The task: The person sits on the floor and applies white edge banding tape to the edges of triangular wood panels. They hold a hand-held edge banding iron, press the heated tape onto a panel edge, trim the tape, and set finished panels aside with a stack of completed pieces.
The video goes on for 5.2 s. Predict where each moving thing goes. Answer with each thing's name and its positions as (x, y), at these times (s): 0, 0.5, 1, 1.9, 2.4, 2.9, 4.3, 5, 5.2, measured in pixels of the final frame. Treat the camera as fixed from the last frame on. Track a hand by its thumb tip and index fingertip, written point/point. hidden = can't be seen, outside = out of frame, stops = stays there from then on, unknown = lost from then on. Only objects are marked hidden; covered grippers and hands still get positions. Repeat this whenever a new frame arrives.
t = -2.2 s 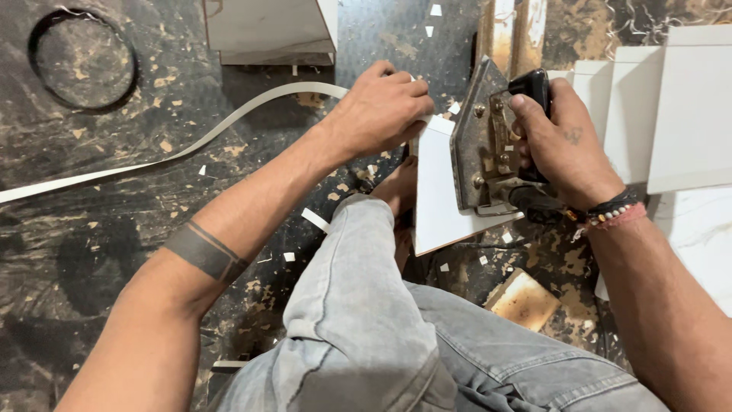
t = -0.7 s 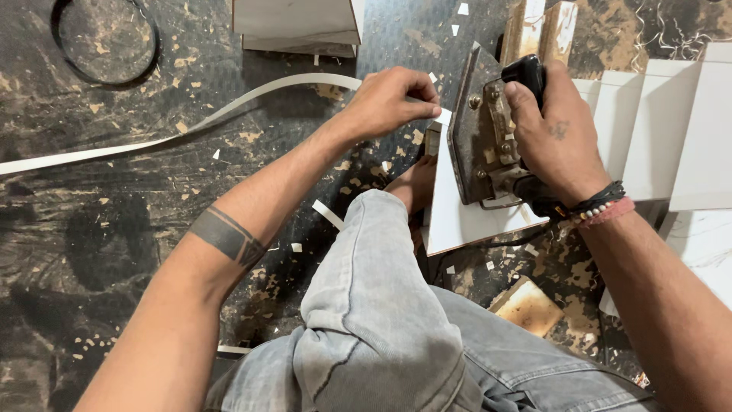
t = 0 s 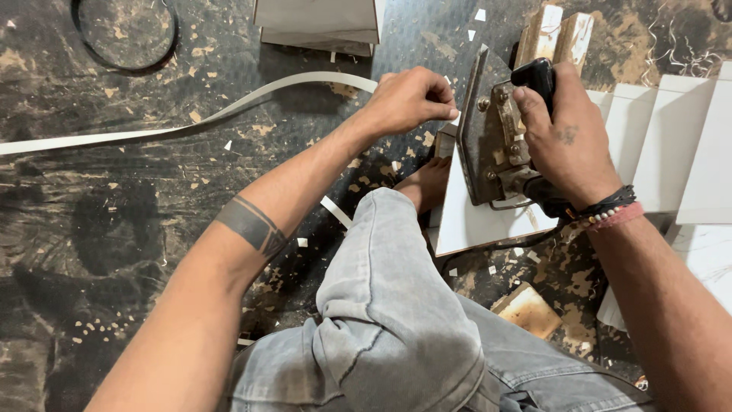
metal iron with black handle: (503, 135) (505, 138) (510, 136) (574, 172) (618, 237) (543, 314) (568, 309) stops
white marble-patterned tapered wood panel: (469, 212) (469, 214) (471, 215) (487, 190) (502, 197) (503, 203) (498, 194) stops
long white edge banding tape: (194, 125) (196, 122) (206, 154) (262, 127) stops
left hand: (454, 115)/(446, 109) (455, 111)/(450, 104) (402, 124)/(401, 116) (465, 119)/(469, 113) (467, 126)/(472, 119) (498, 151)/(509, 140) (477, 128)/(478, 121) (477, 121)/(474, 122) (485, 123)/(491, 113)
right hand: (522, 88)/(542, 81) (524, 89)/(546, 82) (522, 90)/(548, 84) (589, 134)/(602, 138) (630, 204)/(628, 206) (553, 312)/(550, 307) (556, 171)/(558, 165) (565, 113)/(533, 152) (570, 116)/(537, 148)

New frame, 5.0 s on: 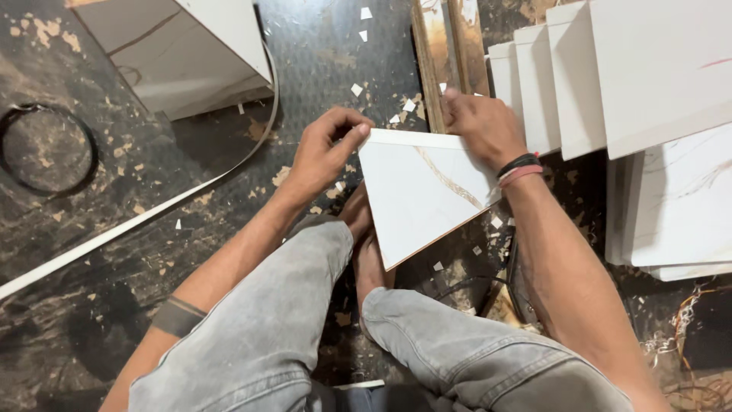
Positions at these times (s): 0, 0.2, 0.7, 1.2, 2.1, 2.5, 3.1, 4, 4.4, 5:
white marble-patterned tapered wood panel: (421, 189) (425, 189) (427, 189) (422, 194) (426, 193) (425, 192) (419, 195) (426, 188) (433, 178) (405, 160)
long white edge banding tape: (158, 209) (158, 209) (158, 209) (158, 209) (158, 209) (158, 209) (158, 209) (158, 209) (70, 254) (159, 305)
left hand: (367, 127)/(368, 128) (376, 126)/(377, 114) (402, 98)/(378, 122) (395, 104)/(372, 128) (391, 103)/(374, 127) (391, 103)/(371, 130) (387, 109)/(367, 132) (391, 94)/(382, 100) (273, 141)/(250, 129) (268, 188)/(272, 179)
right hand: (456, 84)/(451, 127) (465, 82)/(456, 121) (461, 87)/(467, 118) (440, 73)/(450, 117) (499, 146)/(507, 147) (506, 138)/(517, 155) (450, 111)/(459, 124) (475, 96)/(464, 101) (488, 153)/(497, 145) (468, 151)/(488, 142)

